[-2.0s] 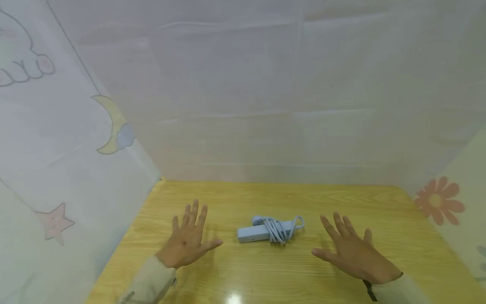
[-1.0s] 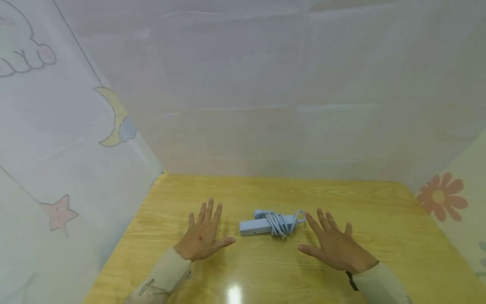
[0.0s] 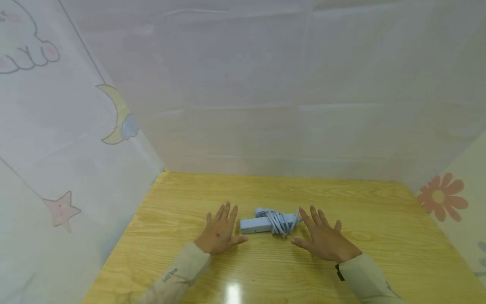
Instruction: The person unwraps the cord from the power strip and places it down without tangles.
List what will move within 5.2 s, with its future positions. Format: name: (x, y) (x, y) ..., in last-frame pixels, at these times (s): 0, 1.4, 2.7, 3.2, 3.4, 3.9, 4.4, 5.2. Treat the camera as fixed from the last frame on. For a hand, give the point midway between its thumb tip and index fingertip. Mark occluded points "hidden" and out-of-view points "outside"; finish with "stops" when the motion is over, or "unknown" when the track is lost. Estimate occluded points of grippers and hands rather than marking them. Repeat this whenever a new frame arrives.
white power strip with cord: (270, 223) (270, 223) (273, 224) (274, 227) (274, 230) (274, 235) (275, 239) (277, 242)
left hand: (246, 223) (253, 226) (256, 230) (259, 228) (258, 230) (256, 236) (258, 238) (262, 243)

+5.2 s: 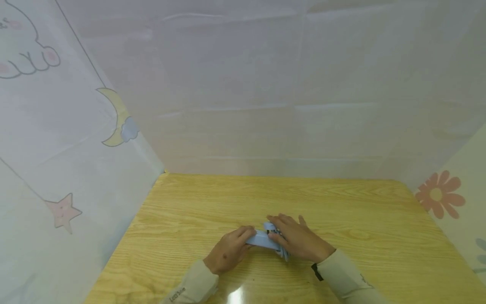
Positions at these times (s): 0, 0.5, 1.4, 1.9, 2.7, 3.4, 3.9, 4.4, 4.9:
white power strip with cord: (274, 241) (275, 242) (277, 242) (277, 241) (272, 237) (272, 226) (275, 224) stops
left hand: (260, 242) (261, 242) (261, 243) (258, 242) (251, 238) (252, 228) stops
right hand: (273, 227) (274, 228) (280, 216) (290, 211) (313, 218) (308, 241) (300, 251) (299, 253) (311, 227)

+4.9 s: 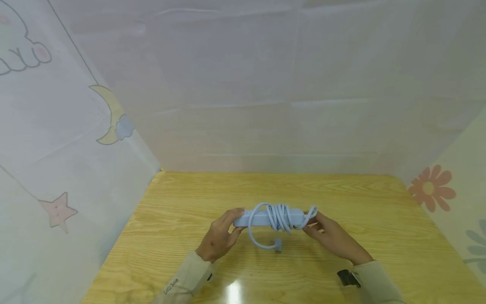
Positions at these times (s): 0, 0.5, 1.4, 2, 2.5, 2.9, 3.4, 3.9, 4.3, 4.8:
left hand: (249, 221) (250, 222) (252, 225) (255, 226) (251, 226) (248, 221) (248, 233) (260, 241) (258, 236) (249, 225)

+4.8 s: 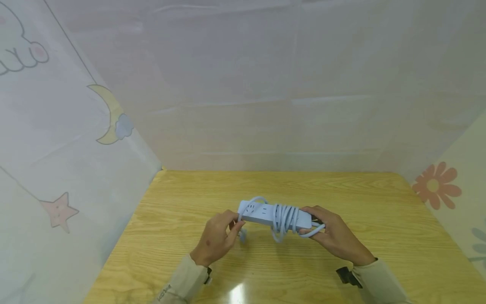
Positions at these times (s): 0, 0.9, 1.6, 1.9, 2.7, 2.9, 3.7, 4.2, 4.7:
left hand: (248, 224) (239, 216) (238, 217) (239, 217) (240, 217) (241, 217) (240, 219) (241, 226) (241, 235)

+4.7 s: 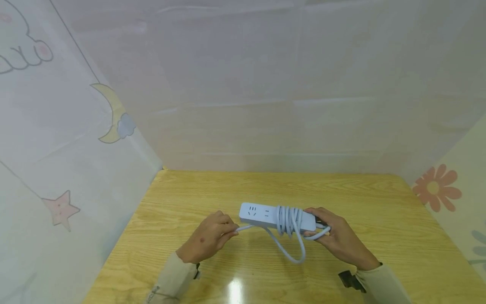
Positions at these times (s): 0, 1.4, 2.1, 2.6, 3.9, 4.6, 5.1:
white power strip with cord: (278, 218) (279, 218) (278, 223) (276, 226) (275, 229) (275, 226) (275, 225)
left hand: (243, 235) (242, 219) (235, 208) (232, 208) (228, 209) (229, 211) (229, 213)

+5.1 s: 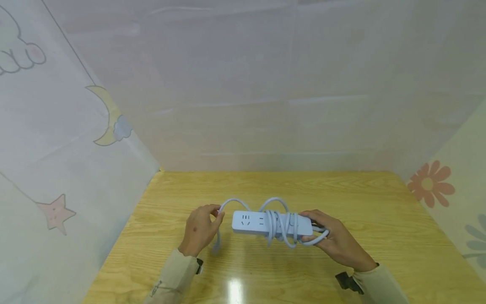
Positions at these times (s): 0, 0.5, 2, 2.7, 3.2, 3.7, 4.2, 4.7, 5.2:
white power strip with cord: (273, 224) (272, 222) (272, 220) (275, 216) (276, 214) (278, 213) stops
left hand: (227, 213) (229, 221) (267, 233) (264, 242) (262, 246) (262, 250) (262, 252) (261, 251) (259, 243)
right hand: (305, 227) (304, 225) (304, 224) (308, 222) (309, 220) (310, 220) stops

